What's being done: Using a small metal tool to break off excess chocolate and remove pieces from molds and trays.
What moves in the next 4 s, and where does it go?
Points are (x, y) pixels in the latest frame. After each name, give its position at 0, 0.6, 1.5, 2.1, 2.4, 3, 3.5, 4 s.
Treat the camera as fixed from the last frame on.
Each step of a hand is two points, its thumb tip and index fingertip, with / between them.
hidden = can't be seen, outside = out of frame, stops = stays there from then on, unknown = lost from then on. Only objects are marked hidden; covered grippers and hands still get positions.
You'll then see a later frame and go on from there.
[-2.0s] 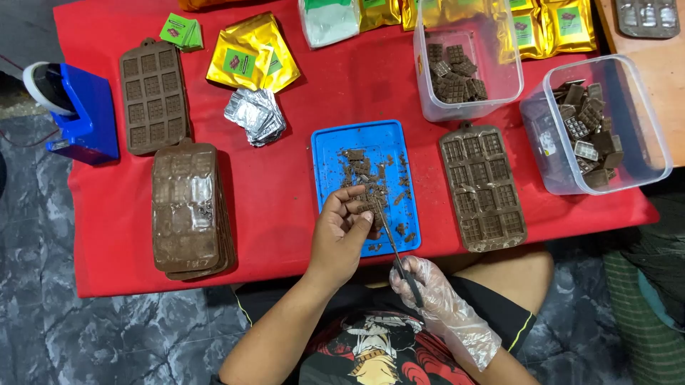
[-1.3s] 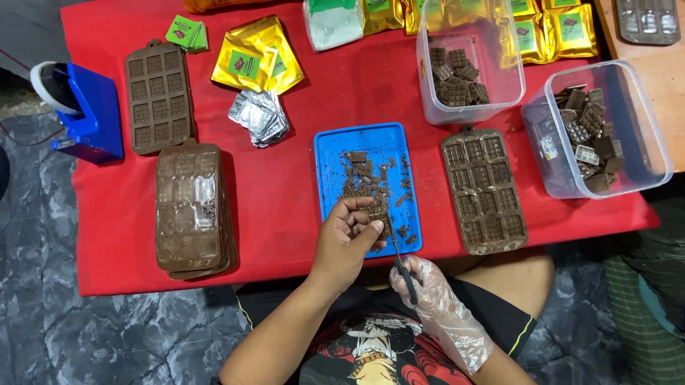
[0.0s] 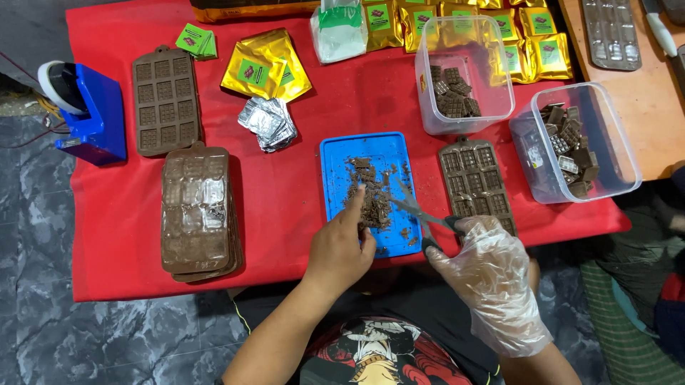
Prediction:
black-handled metal scissors: (422, 217) (417, 224) (437, 207) (427, 178) stops
small chocolate square: hidden hidden (363, 239) (375, 212) (377, 208) (379, 203) (412, 198) hidden
left hand: (362, 234)/(363, 188) (383, 248)/(387, 201) (375, 242)/(367, 198) (367, 219)/(364, 200) (368, 218)/(366, 196) (371, 216)/(368, 196) (372, 216)/(366, 198) (356, 216)/(348, 198)
right hand: (425, 243)/(459, 225) (417, 253)/(450, 231) (444, 236)/(467, 218) (440, 194)/(449, 186) (443, 200)/(445, 197) (400, 202)/(397, 200) (421, 197)/(420, 190) (475, 96)/(472, 94)

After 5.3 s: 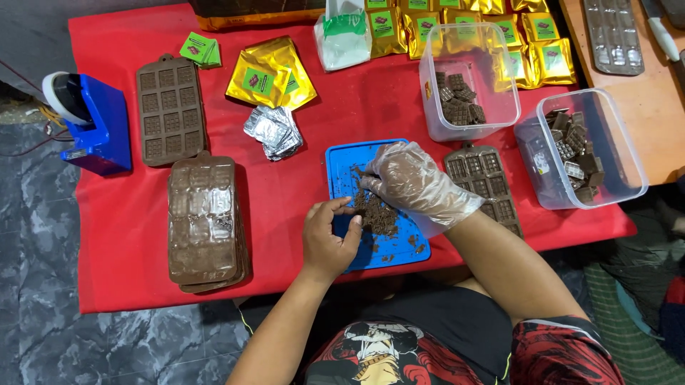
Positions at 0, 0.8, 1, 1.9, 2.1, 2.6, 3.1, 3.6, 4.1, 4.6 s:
black-handled metal scissors: (438, 185) (438, 185) (432, 185) (437, 193) (440, 195) (409, 250) (407, 249) (406, 252) (412, 248) (415, 241)
left hand: (356, 217)/(351, 200) (364, 219)/(363, 209) (360, 216)/(363, 209) (354, 213)/(356, 200) (355, 213)/(357, 200) (367, 210)/(363, 191) (371, 212)/(365, 192) (374, 210)/(365, 197) (379, 212)/(369, 204) (378, 199)/(381, 192)
right hand: (363, 179)/(372, 174) (373, 208)/(368, 207) (435, 203)/(438, 190) (448, 210)/(458, 201) (450, 218)/(461, 212) (409, 277)/(414, 280) (402, 270)/(421, 280) (400, 271)/(419, 282) (406, 265)/(424, 278) (422, 267)/(425, 269)

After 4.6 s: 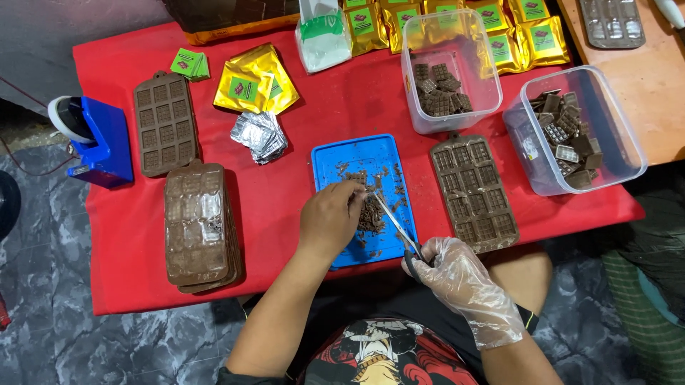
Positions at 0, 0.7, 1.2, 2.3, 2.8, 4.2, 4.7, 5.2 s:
rough-edged chocolate piece: (356, 178) (357, 179) (358, 179) (360, 197) (358, 199) (350, 203) hidden hidden
left hand: (360, 195)/(363, 188) (352, 186)/(355, 179) (354, 187)/(349, 174) (365, 208)/(358, 188) (359, 200)/(360, 193) (360, 208)/(355, 195) (356, 217)/(369, 194) (357, 227)/(368, 200)
right hand: (412, 261)/(416, 262) (413, 265)/(415, 267) (420, 260)/(420, 259) (395, 265)/(406, 273) (397, 265)/(413, 273) (402, 264)/(422, 271) (414, 259)/(443, 242) (414, 261)/(441, 240)

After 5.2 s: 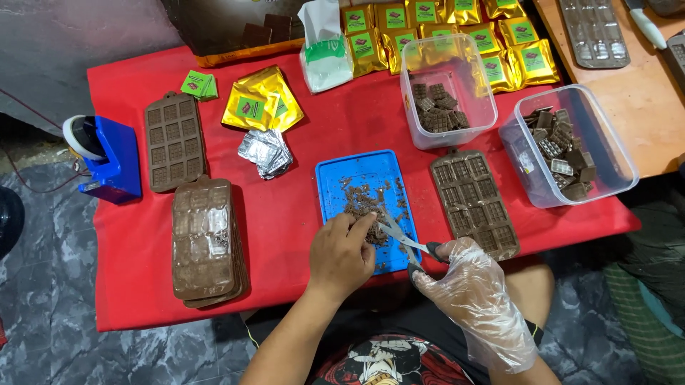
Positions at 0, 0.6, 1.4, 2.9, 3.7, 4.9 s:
black-handled metal scissors: (410, 243) (421, 223) (393, 218) (417, 223) (435, 211) (520, 209)
left hand: (360, 240)/(371, 213) (356, 231)/(357, 210) (368, 216)/(357, 200) (388, 223)/(390, 219) (410, 246)/(411, 229) (465, 249)/(437, 208)
right hand: (417, 273)/(442, 252) (428, 255)/(453, 238) (405, 249)/(420, 229) (453, 222)/(428, 245) (415, 213)/(406, 217) (502, 213)/(519, 231)

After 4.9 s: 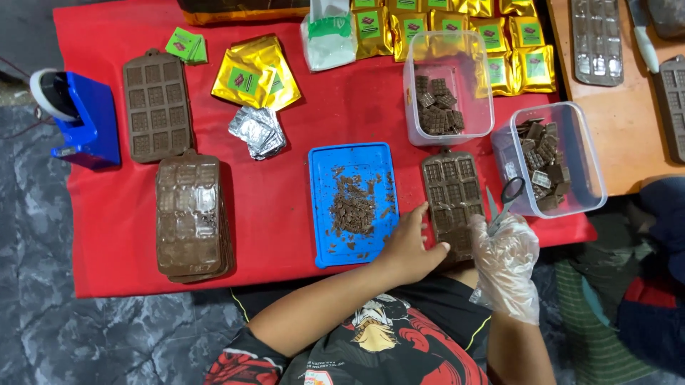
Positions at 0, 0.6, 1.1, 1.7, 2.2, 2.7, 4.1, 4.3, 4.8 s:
black-handled metal scissors: (500, 215) (501, 215) (498, 209) (413, 176) (419, 175) (411, 166) (404, 161) (395, 164) (397, 165)
brown silicone chocolate mold: (455, 207) (457, 210) (436, 218) (360, 199) (348, 193) (349, 189) (350, 191) stops
left hand: (446, 251)/(425, 207) (449, 233)/(424, 205) (429, 226)/(413, 210) (351, 181)/(346, 165) (341, 188)/(344, 166) (356, 205)/(362, 168) (358, 215)/(357, 169) (356, 219)/(355, 162) (352, 225)/(354, 169)
right hand: (483, 217)/(495, 235) (473, 221)/(479, 229) (452, 225)/(465, 232) (384, 197)/(397, 201) (412, 174)/(404, 191) (406, 169)/(403, 160) (394, 162)/(398, 162) (391, 164)/(391, 166) (394, 167)/(399, 171)

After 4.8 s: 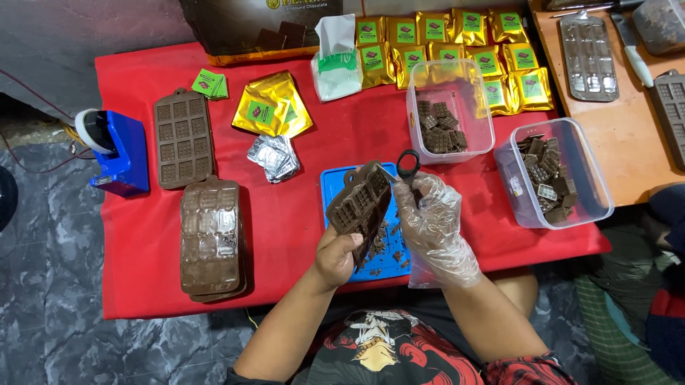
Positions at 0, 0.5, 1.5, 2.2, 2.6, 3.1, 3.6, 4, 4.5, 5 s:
black-handled metal scissors: (402, 181) (400, 183) (393, 190) (398, 188) (394, 191) (393, 193) (397, 192) (390, 195) (395, 193) (390, 197)
left hand: (363, 239)/(363, 187) (363, 240)/(362, 188) (347, 214)/(359, 171) (350, 216)/(363, 172) stops
right hand: (400, 183)/(405, 187) (398, 182)/(404, 190) (392, 190)/(398, 193) (394, 186)/(403, 192) (391, 190)/(401, 196) (391, 193)/(399, 199) (395, 191)/(402, 195) (388, 195)/(394, 200) (395, 192)/(399, 197) (390, 196)/(396, 199)

